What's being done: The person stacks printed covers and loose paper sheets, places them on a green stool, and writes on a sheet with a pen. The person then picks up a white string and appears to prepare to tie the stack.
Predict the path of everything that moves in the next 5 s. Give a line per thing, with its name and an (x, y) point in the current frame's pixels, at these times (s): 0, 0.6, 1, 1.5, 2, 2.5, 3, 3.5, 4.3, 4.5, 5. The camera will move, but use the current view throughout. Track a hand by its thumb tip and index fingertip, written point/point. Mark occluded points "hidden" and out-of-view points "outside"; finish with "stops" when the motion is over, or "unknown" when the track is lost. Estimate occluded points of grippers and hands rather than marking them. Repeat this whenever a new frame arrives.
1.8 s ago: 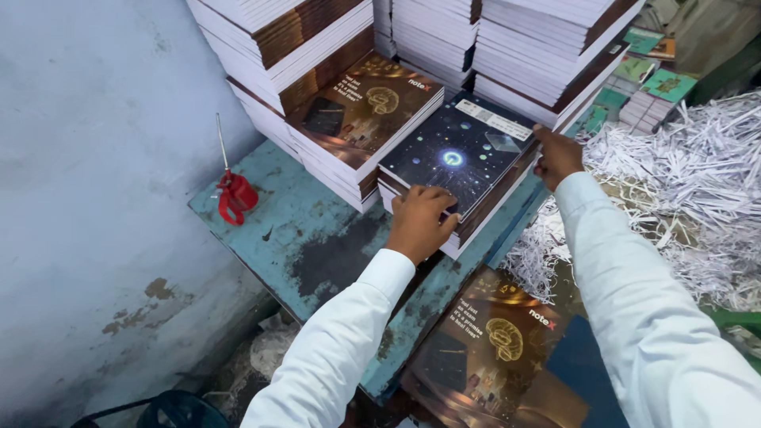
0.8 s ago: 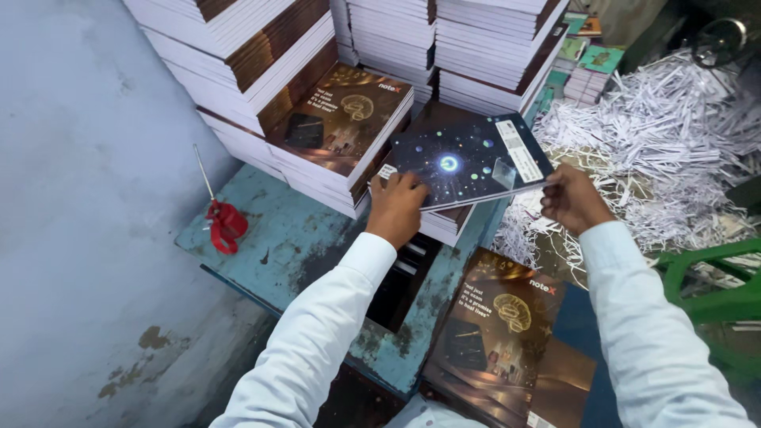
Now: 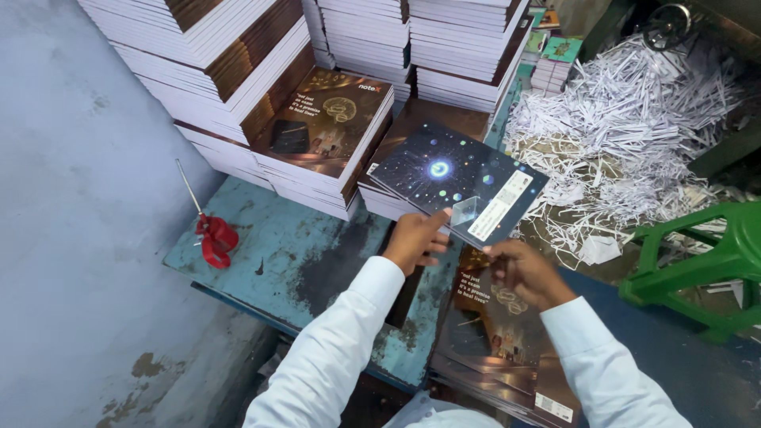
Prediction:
bundle of brown and navy notebooks: (458, 181) (454, 188) (438, 177) (447, 161) (435, 146) (432, 141) (431, 143) (432, 142) (429, 138) (427, 134) (425, 131)
left hand: (448, 212)/(443, 230) (428, 214)/(424, 215) (404, 195)/(403, 197) (402, 166)/(397, 161) (408, 164)/(395, 152) (462, 191)/(445, 163) (463, 195)/(441, 157) (455, 207)/(447, 148) (434, 206)/(445, 150) (436, 210)/(440, 144) (438, 193)/(437, 142)
right hand: (491, 253)/(494, 254) (519, 229)/(511, 232) (512, 219)/(507, 226) (484, 223)/(489, 233) (453, 198)/(461, 211) (451, 208)/(446, 206) (468, 217)/(464, 199) (460, 219)/(466, 195) (451, 209)/(429, 182) (457, 201)/(440, 171) (487, 186)/(475, 184)

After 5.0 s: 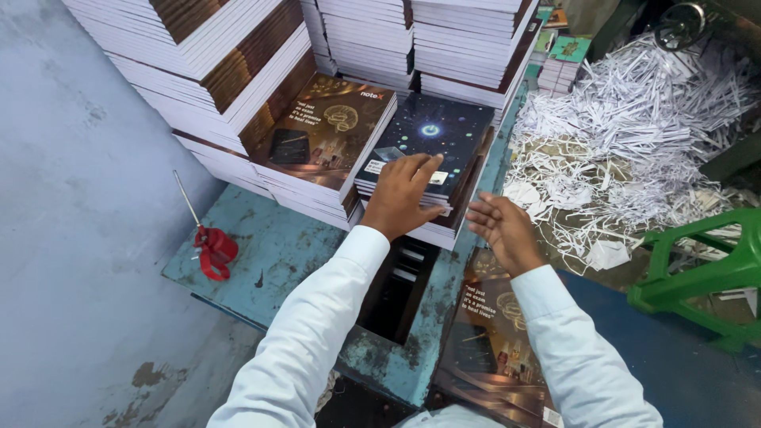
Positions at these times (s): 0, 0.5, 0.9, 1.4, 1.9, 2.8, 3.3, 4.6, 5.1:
bundle of brown and navy notebooks: (427, 145) (425, 147) (433, 162) (436, 175) (434, 159) (469, 100) (461, 112) (450, 114) (451, 115)
left hand: (441, 209)/(439, 156) (444, 218)/(438, 211) (471, 197)/(452, 192) (474, 193)/(467, 176) (461, 168)/(450, 157) (412, 105)/(409, 89) (403, 128)/(401, 100) (421, 135)/(398, 117) (422, 140)/(400, 124)
right hand: (492, 199)/(480, 196) (453, 185)/(454, 194) (464, 199)/(464, 209) (446, 232)/(452, 221) (460, 198)/(451, 191) (479, 116)/(486, 105) (470, 127)/(488, 95) (466, 139)/(475, 114) (469, 143)/(477, 116)

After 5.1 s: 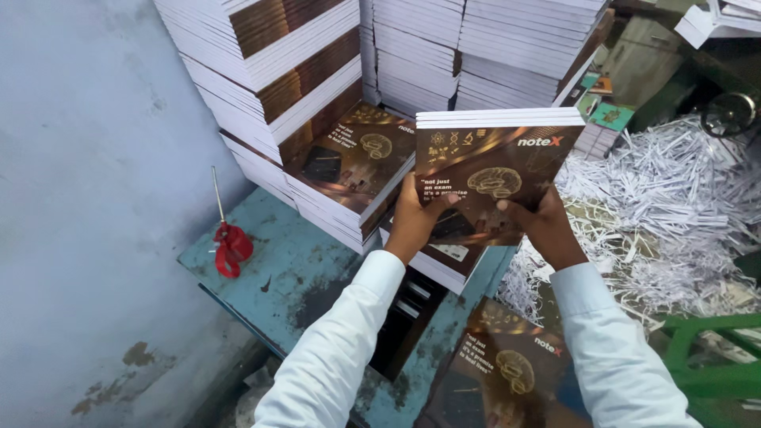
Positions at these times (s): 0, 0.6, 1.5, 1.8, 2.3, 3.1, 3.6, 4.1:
bundle of brown and navy notebooks: (490, 178) (494, 180) (375, 345) outside outside hidden hidden hidden
left hand: (456, 198)/(437, 177) (459, 199)/(435, 173) (345, 381)/(316, 357) outside outside unknown
right hand: (503, 209)/(516, 183) (503, 206)/(515, 180) (408, 349)/(400, 314) outside outside unknown

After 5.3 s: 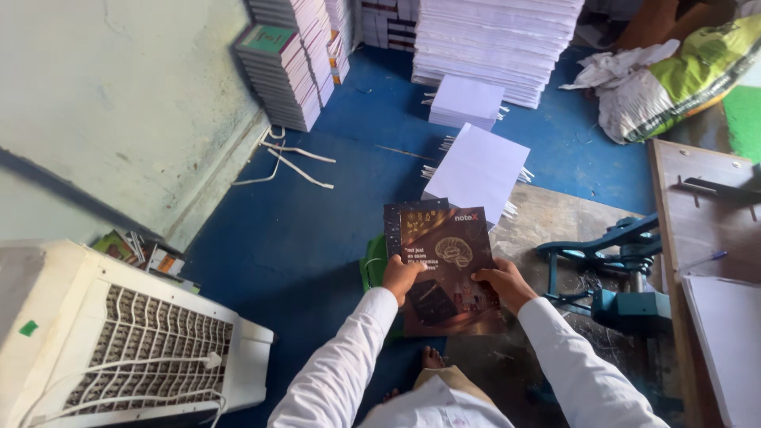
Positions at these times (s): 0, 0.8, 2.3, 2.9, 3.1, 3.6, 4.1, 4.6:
bundle of brown and navy notebooks: (449, 270) (442, 259) (443, 264) (439, 263) (439, 262) stops
left hand: (424, 266)/(412, 261) (417, 264)/(405, 260) (421, 264)/(415, 266) (412, 272)/(415, 277) (415, 279)/(420, 285) (413, 281)/(416, 287) (413, 280)/(417, 282) (412, 288)/(409, 286)
right hand: (475, 274)/(474, 268) (462, 268)/(464, 260) (461, 256)/(458, 266) (470, 262)/(467, 266) (475, 264)/(464, 283) (477, 259)/(459, 291) (482, 260)/(461, 291) (476, 277)/(480, 283)

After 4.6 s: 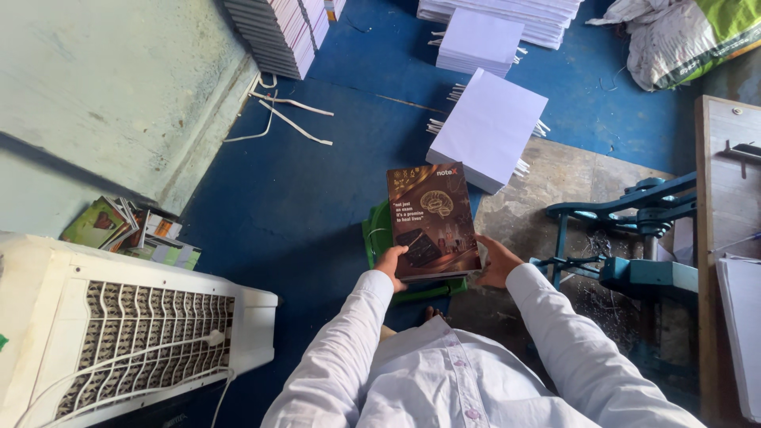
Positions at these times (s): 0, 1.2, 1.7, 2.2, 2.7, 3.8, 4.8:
bundle of brown and navy notebooks: (433, 220) (452, 225) stops
white paper sheet: (742, 333) (742, 333) (742, 333) outside outside outside hidden
left hand: (406, 250)/(403, 247) (439, 219)/(439, 211) (520, 236)/(520, 231) (543, 241)/(540, 232) (541, 241)/(539, 236) (541, 236)/(541, 234) (536, 224)/(530, 231)
right hand: (476, 238)/(479, 243) (551, 252)/(544, 250) (663, 272)/(666, 265) (725, 301)/outside (722, 308)/(734, 317) outside (718, 194)/(709, 190)

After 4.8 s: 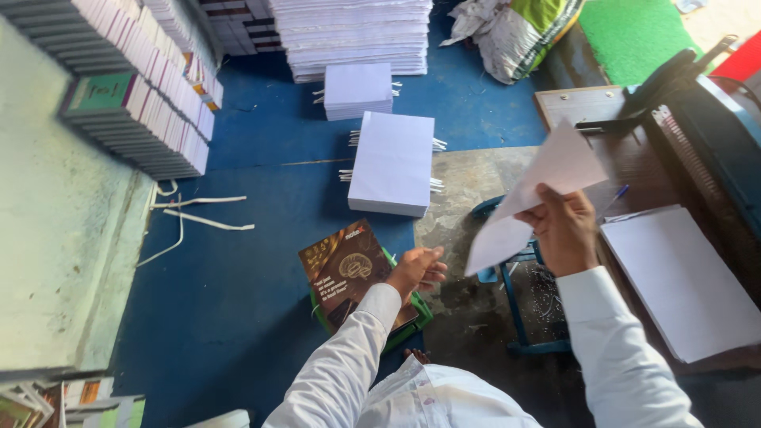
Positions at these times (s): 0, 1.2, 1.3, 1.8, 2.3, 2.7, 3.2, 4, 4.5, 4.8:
white paper sheet: (537, 196) (370, 271) (370, 271) (365, 276) (365, 273) (370, 278) (374, 281) (369, 281) stops
pen with blue cap: (614, 200) (614, 200) (614, 200) (614, 200) (614, 200) (614, 200) (614, 200) (613, 197) (598, 197) (579, 177)
left hand: (439, 248)/(441, 254) (341, 298)/(326, 294) (341, 299)/(326, 293) (337, 299)/(319, 290) (348, 296)/(330, 285) (353, 298)/(333, 291) (348, 304)/(316, 285) (341, 306)/(323, 280) (337, 304)/(318, 277) (341, 300)/(325, 274)
right hand: (545, 187)/(540, 185) (422, 280)/(441, 260) (417, 282)/(430, 255) (408, 294)/(408, 264) (406, 295)/(409, 259) (408, 299)/(409, 265) (416, 279)/(423, 262) (600, 204)/(612, 218) (595, 213)/(606, 220) (572, 196)/(574, 198)

